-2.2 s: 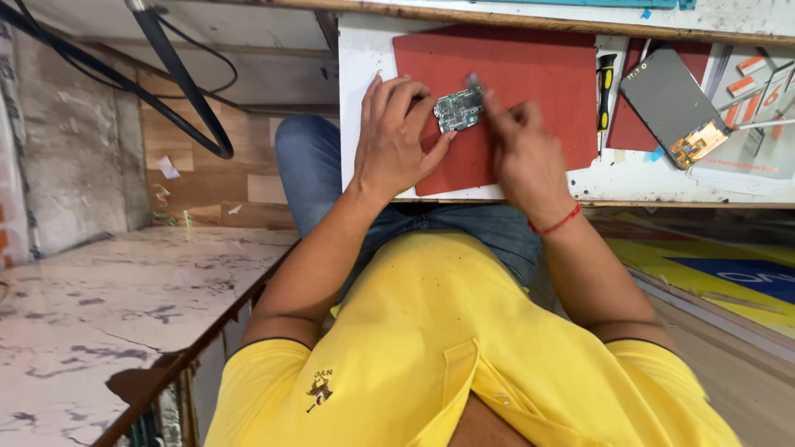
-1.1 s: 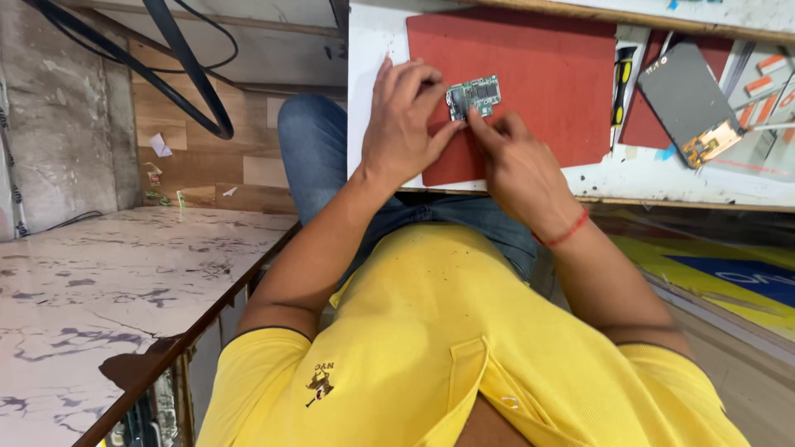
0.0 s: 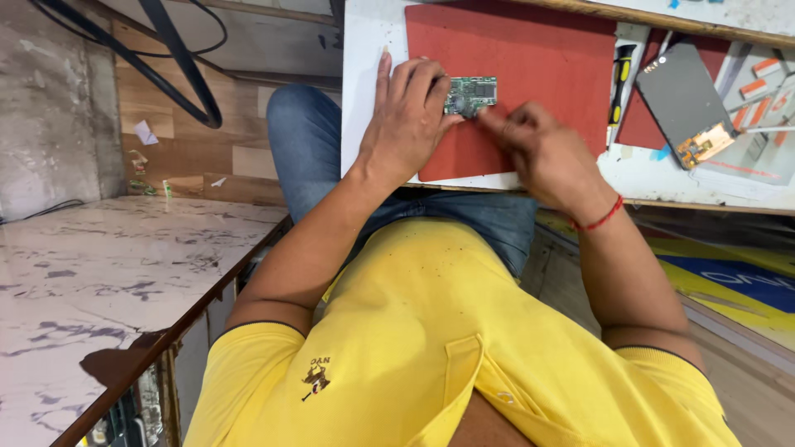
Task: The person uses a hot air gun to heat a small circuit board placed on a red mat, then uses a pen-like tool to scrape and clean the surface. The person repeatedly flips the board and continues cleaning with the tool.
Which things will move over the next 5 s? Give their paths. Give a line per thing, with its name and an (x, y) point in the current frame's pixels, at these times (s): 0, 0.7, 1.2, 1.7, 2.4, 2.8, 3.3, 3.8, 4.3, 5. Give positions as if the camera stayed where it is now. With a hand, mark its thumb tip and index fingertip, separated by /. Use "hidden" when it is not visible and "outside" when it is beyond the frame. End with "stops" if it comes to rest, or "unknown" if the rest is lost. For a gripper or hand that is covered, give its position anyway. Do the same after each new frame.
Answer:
small pen-like cleaning brush: (471, 109) (466, 107) (486, 112) (490, 96) (485, 81) (493, 85) (495, 86) (480, 95) (489, 78) (470, 107)
right hand: (521, 137)/(489, 104) (517, 150)/(488, 108) (520, 134)/(497, 92) (516, 138)/(497, 96) (515, 142)/(495, 100) (523, 141)/(503, 98) (521, 148)/(503, 104) (510, 149)/(488, 101) (520, 139)/(496, 90) (509, 148)/(484, 106)

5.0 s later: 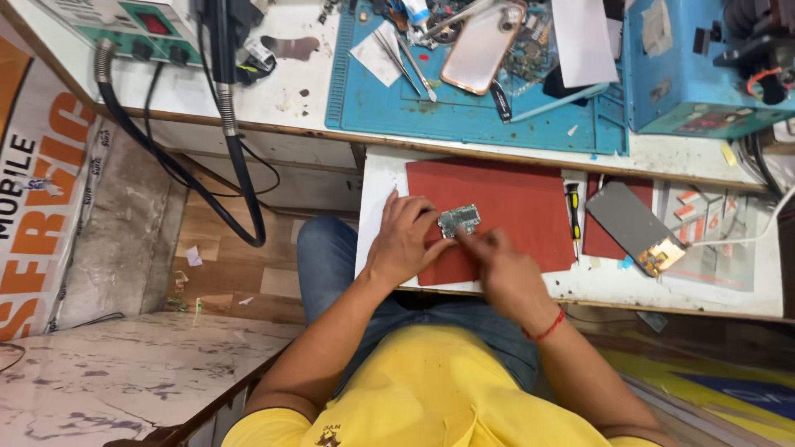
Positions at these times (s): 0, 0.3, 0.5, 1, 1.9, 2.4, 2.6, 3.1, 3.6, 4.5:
small pen-like cleaning brush: (455, 227) (468, 207) (455, 223) (455, 228) (476, 209) (472, 206) (468, 215) (460, 226) stops

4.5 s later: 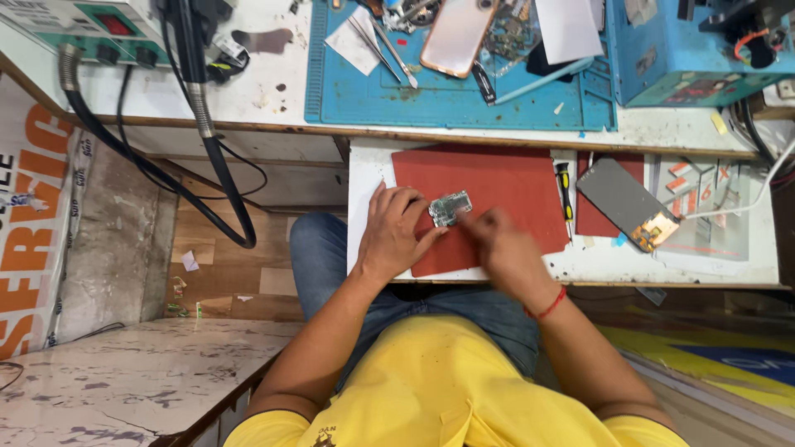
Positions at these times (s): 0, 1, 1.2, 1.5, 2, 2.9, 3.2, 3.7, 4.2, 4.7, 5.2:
small pen-like cleaning brush: (452, 214) (457, 210) (466, 191) (447, 209) (442, 210) (451, 212) (449, 212) (447, 211) (459, 202) stops
right hand: (486, 236)/(464, 207) (486, 237)/(468, 206) (486, 236)/(468, 208) (480, 236)/(459, 206) (484, 236)/(454, 206) (479, 235)/(459, 206) (468, 240)/(449, 206) (491, 242)/(461, 212) (491, 234)/(464, 209) stops

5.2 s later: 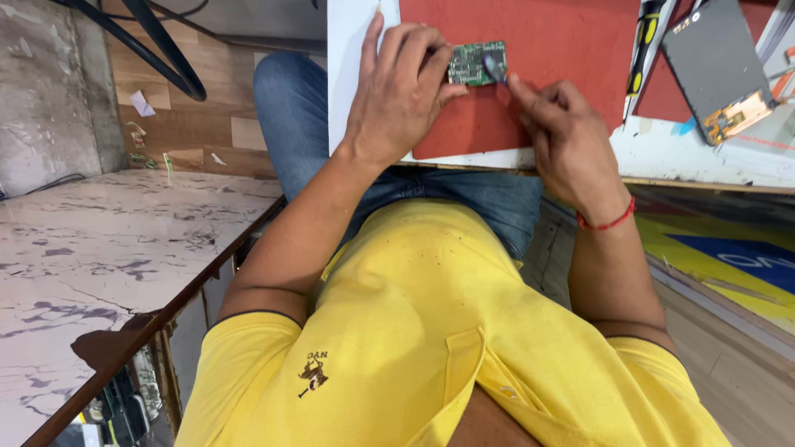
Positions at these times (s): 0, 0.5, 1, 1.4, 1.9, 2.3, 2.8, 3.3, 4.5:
small pen-like cleaning brush: (496, 70) (497, 74) (495, 73) (507, 48) (498, 44) (467, 69) (471, 69) (471, 77) (469, 82)
left hand: (463, 94)/(450, 50) (465, 94)/(450, 48) (469, 101)/(444, 55) (466, 96)/(436, 58) (467, 101)/(440, 56) (461, 99)/(443, 49) (461, 95)/(448, 48) (467, 96)/(452, 51) (459, 112)/(440, 65)
right hand: (537, 116)/(512, 77) (534, 122)/(511, 83) (524, 131)/(505, 83) (517, 119)/(502, 69) (515, 117)/(491, 69) (502, 116)/(481, 73) (508, 119)/(487, 71) (517, 113)/(488, 63) (507, 117)/(484, 74)

